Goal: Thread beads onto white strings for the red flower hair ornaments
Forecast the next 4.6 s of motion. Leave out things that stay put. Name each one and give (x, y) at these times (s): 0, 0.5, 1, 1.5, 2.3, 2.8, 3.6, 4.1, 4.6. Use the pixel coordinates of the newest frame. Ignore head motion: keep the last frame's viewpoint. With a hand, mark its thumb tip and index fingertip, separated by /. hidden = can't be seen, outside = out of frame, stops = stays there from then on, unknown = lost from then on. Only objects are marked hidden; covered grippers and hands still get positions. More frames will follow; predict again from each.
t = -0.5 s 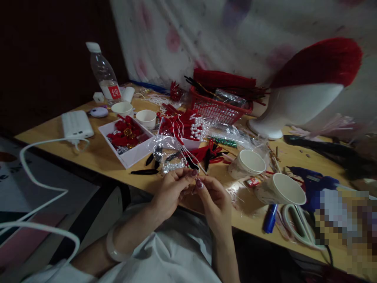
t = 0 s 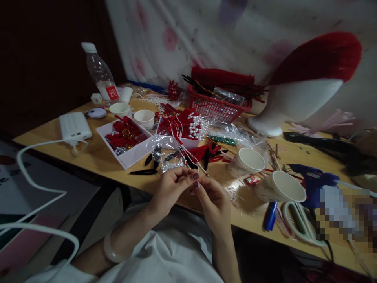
thin beading string: (194, 182) (195, 182) (191, 171) (200, 181) (199, 179) (198, 178) (191, 177) (191, 178) (193, 180)
left hand: (202, 174)/(197, 176) (203, 176)/(196, 178) (191, 152)/(180, 163) (210, 173)/(204, 177) (198, 164)/(196, 164) (204, 170)/(198, 174) (190, 167)/(195, 151) (194, 167)/(202, 157) (198, 169)/(206, 161)
right hand: (195, 183)/(191, 184) (198, 183)/(194, 185) (198, 181)/(197, 184) (202, 182)/(200, 183) (203, 180)/(204, 178) (202, 183)/(204, 182) (195, 185)/(190, 183) (194, 184)/(191, 190) (195, 184)/(192, 190)

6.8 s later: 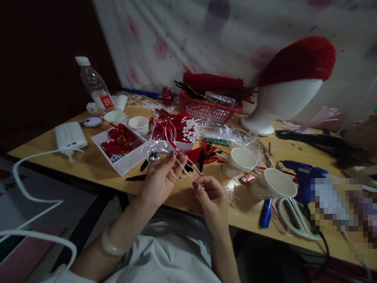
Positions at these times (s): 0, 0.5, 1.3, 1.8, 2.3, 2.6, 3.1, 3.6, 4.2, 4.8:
thin beading string: (188, 175) (196, 183) (195, 176) (191, 178) (194, 179) (192, 181) stops
left hand: (180, 152)/(175, 157) (204, 175)/(199, 174) (195, 173)/(196, 169) (189, 171)/(192, 159) (190, 170)/(194, 159) (190, 170)/(197, 158) (191, 170)/(197, 158) (191, 171)/(198, 160) (193, 171)/(196, 155) (195, 172)/(198, 155)
right hand: (194, 182)/(196, 185) (200, 181)/(198, 177) (200, 182)/(197, 184) (197, 183)/(195, 186) (200, 183)/(198, 187) (196, 186)/(195, 191) (194, 187)/(192, 192) (194, 186)/(192, 190) (196, 184)/(192, 187) (197, 185)/(193, 187)

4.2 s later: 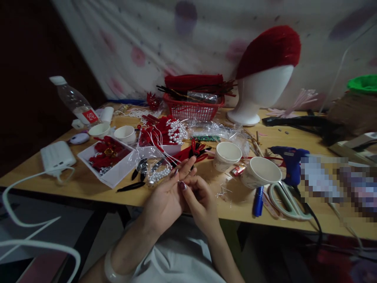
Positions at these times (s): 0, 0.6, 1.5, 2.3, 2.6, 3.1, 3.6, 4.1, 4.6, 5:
thin beading string: (180, 182) (181, 183) (188, 184) (184, 181) (179, 178) (183, 188) (182, 185) stops
left hand: (181, 172)/(184, 156) (183, 173)/(185, 155) (189, 176)/(187, 182) (180, 172)/(176, 180) (173, 162)/(168, 172) (174, 162)/(176, 169) (182, 172)/(192, 161) (183, 173)/(193, 164) (186, 177)/(193, 162) (186, 175)/(189, 163)
right hand: (183, 184)/(180, 188) (184, 185)/(181, 188) (191, 184)/(188, 188) (189, 183)/(188, 188) (185, 183)/(185, 181) (188, 183)/(186, 187) (185, 187)/(183, 190) (184, 188)/(183, 192) (184, 188)/(181, 191) (181, 190)/(178, 191)

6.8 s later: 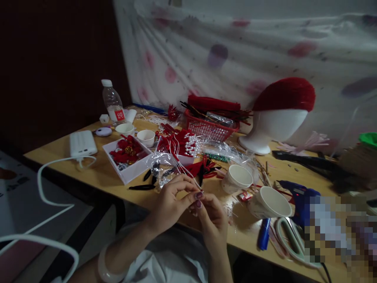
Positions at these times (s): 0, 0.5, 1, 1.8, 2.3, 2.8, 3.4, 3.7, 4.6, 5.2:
left hand: (202, 191)/(202, 197) (126, 151)/(128, 155) (125, 155)/(128, 161) (132, 143)/(133, 146) (193, 179)/(185, 186) (202, 185)/(189, 196) (202, 187)/(189, 200) (202, 186)/(189, 200) (199, 190)/(190, 203) (196, 189)/(187, 204)
right hand: (198, 202)/(195, 202) (197, 198)/(193, 203) (196, 198)/(192, 202) (194, 198)/(190, 202) (193, 200)/(188, 200) (198, 200)/(192, 204) (197, 201)/(192, 207) (197, 202)/(193, 210) (194, 202)/(190, 210) (193, 202)/(188, 210)

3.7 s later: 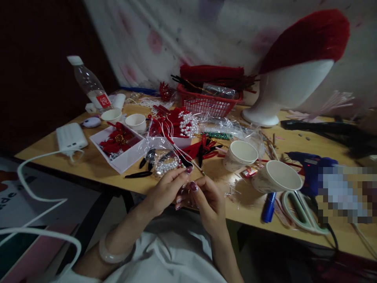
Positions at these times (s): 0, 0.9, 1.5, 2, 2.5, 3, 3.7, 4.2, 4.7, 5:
thin beading string: (190, 182) (190, 182) (188, 183) (188, 186) (191, 188) (188, 167) (200, 166) (193, 159) stops
left hand: (198, 169)/(186, 184) (196, 173)/(188, 187) (192, 172)/(185, 188) (191, 176)/(179, 194) (200, 181)/(186, 190) (181, 149)/(174, 158) (183, 145)/(183, 149) (176, 120)/(173, 123) (179, 105)/(176, 112) (176, 113)/(171, 117)
right hand: (194, 185)/(191, 193) (191, 186)/(188, 194) (190, 186)/(186, 194) (187, 188)/(186, 198) (192, 187)/(189, 194) (198, 178)/(194, 184) (214, 172)/(212, 172) (209, 172)/(209, 170) (207, 173)/(207, 171) (205, 174)/(205, 173)

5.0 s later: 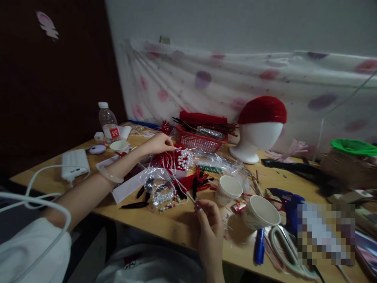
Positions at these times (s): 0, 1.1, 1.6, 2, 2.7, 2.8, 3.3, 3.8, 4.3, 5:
thin beading string: (188, 193) (188, 195) (187, 192) (161, 167) (128, 164) (135, 164) (167, 183) (177, 189) (163, 188) (155, 182)
small clear plastic bag of silvery beads: (161, 189) (161, 189) (161, 189) (154, 188) (142, 176) (153, 181) (208, 195) (211, 191) (204, 191) (201, 177)
left hand: (176, 149)/(171, 152) (181, 162)/(177, 163) (187, 181)/(182, 185) (158, 153)/(148, 162) (131, 153)/(122, 163) (136, 160)/(127, 170) (164, 178)/(158, 184) (178, 184)/(171, 187) (157, 184)/(150, 188) (146, 167)/(145, 172)
right hand: (198, 206)/(199, 205) (197, 206)/(197, 206) (189, 207)/(189, 194) (177, 194)/(174, 184) (169, 179)/(166, 184) (184, 182)/(181, 184) (227, 196)/(232, 198) (228, 199)/(233, 200) (224, 197)/(230, 198) (230, 174)/(235, 176)

